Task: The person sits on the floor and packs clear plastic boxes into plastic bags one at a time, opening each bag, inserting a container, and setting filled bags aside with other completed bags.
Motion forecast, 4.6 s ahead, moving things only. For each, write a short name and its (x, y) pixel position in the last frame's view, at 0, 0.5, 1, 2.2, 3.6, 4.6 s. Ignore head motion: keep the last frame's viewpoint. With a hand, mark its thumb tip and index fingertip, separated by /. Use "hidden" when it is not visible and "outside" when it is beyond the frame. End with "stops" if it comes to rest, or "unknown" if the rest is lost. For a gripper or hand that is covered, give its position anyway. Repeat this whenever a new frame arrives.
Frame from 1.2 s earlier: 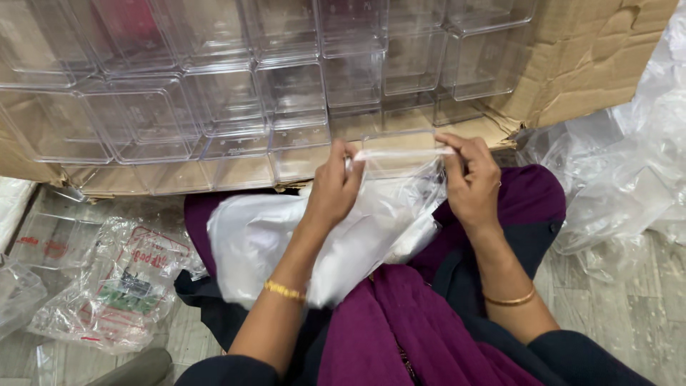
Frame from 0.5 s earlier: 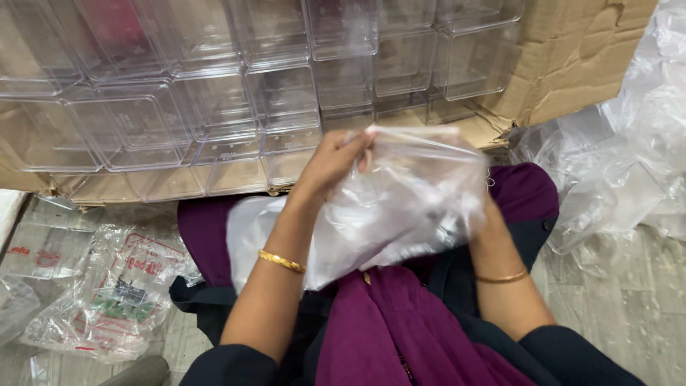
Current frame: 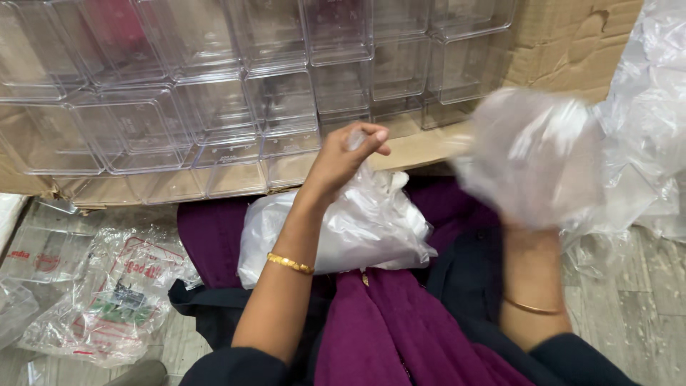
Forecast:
clear plastic box: (533, 152) (624, 154) (599, 157) stops
clear plastic box: (293, 161) (293, 161) (293, 161) (293, 161) (341, 156) (495, 153)
translucent plastic bag: (531, 159) (624, 176) (597, 180) stops
translucent plastic bag: hidden hidden hidden (307, 242) (354, 217) (507, 141)
bundle of white plastic bags: (343, 225) (341, 225) (336, 228) (262, 243) (263, 255) (326, 231)
left hand: (382, 133)/(386, 136) (359, 123)/(376, 132) (336, 115)/(366, 125) (282, 191)/(275, 200) (304, 153)/(307, 140) (351, 141)/(355, 149)
right hand: (568, 157)/(528, 132) (610, 158)/(629, 164) (372, 155)/(365, 134) (364, 167)/(362, 166) (389, 137)/(382, 126) (523, 144)/(489, 126)

